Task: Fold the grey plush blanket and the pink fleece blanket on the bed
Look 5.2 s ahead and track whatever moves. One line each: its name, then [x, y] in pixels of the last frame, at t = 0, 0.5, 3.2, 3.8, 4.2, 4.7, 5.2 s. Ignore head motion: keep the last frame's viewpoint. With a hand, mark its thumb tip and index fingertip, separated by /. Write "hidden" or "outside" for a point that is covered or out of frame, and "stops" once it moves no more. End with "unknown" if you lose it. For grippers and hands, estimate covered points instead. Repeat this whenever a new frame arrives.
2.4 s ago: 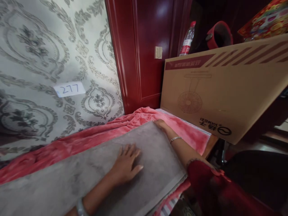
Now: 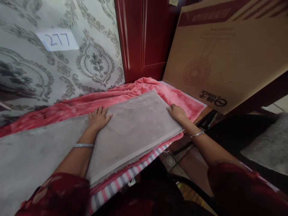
grey plush blanket: [92, 144] [92, 144] [117, 139] [113, 141] [114, 144] [130, 134] [134, 133]
left hand: [110, 114]/[107, 107] [140, 153]/[144, 137] outside outside outside [88, 125]/[89, 109] [76, 132]/[77, 127]

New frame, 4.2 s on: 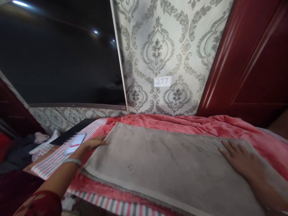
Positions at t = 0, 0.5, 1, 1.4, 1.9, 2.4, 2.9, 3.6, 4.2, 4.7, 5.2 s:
grey plush blanket: [169, 165] [190, 169] [193, 171] [190, 169] [192, 170] [193, 171] [192, 169] [192, 169] [195, 163] stops
left hand: [110, 143]/[112, 138] [170, 139]/[169, 126] [152, 136]/[151, 133] [148, 138]/[145, 133] [149, 141]/[145, 132] [149, 141]/[146, 131] [151, 142]/[147, 132] [150, 141]/[146, 132] [179, 146]/[181, 139] [184, 139]/[183, 131] [183, 138]/[183, 130]

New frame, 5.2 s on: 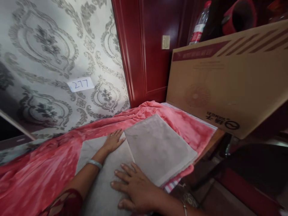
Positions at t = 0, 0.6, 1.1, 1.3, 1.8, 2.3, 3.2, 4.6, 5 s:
grey plush blanket: [133, 157] [133, 157] [135, 157] [135, 156] [125, 168] [116, 174] [115, 172] [110, 178] [110, 178]
left hand: [124, 138]/[124, 131] [129, 151]/[127, 140] [129, 151]/[127, 140] [129, 151]/[127, 140] [126, 146]/[126, 139] [103, 147]/[107, 143] [96, 149]/[95, 143] [108, 154]/[107, 144] [105, 160]/[105, 149]
right hand: [117, 211]/[110, 185] [172, 146]/[167, 137] [176, 136]/[174, 135] [175, 138]/[175, 138] [151, 133]/[146, 129] [106, 209]/[100, 188] outside outside outside

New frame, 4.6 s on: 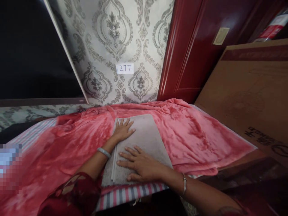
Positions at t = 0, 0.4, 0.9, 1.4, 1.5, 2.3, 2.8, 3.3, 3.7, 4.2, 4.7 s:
left hand: [134, 130]/[133, 122] [132, 133]/[132, 126] [132, 174]/[137, 157] [130, 176]/[136, 160] [130, 175]/[136, 159] [158, 189]/[166, 165] [156, 178]/[164, 166] [134, 185]/[140, 163] [129, 175]/[136, 166] [129, 181]/[134, 165] [118, 188]/[126, 163]
right hand: [126, 185]/[116, 166] [132, 183]/[121, 169] [131, 150]/[123, 142] [124, 127]/[121, 122] [124, 127]/[120, 121] [143, 142]/[137, 134] [138, 123]/[136, 118] [126, 141]/[119, 132] [114, 134]/[111, 129] [115, 126]/[113, 122] [113, 148]/[107, 141]

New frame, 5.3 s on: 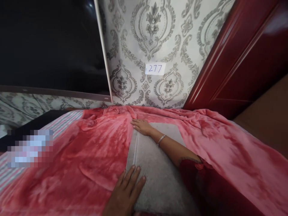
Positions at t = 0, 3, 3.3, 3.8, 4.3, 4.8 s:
grey plush blanket: [158, 163] [161, 155] [159, 153] [156, 149] [171, 97] [154, 151]
left hand: [137, 202]/[145, 179] [143, 135]/[142, 132] [143, 135]/[143, 130] [143, 132]/[142, 130] [147, 87]/[140, 80] [119, 160]/[132, 157]

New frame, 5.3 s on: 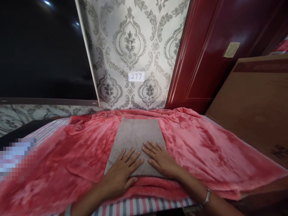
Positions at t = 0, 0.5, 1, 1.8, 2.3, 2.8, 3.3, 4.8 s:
left hand: [136, 180]/[145, 161] [136, 180]/[145, 164] [135, 178]/[143, 162] [150, 151]/[148, 138] [132, 161]/[129, 145] [147, 133]/[144, 125] [145, 137]/[138, 128] [134, 127]/[129, 121]
right hand: [148, 162]/[141, 150] [143, 150]/[138, 139] [142, 152]/[140, 139] [152, 146]/[149, 136] [151, 148]/[148, 138] [153, 128]/[149, 122] [152, 131]/[149, 126] [160, 121]/[159, 115]

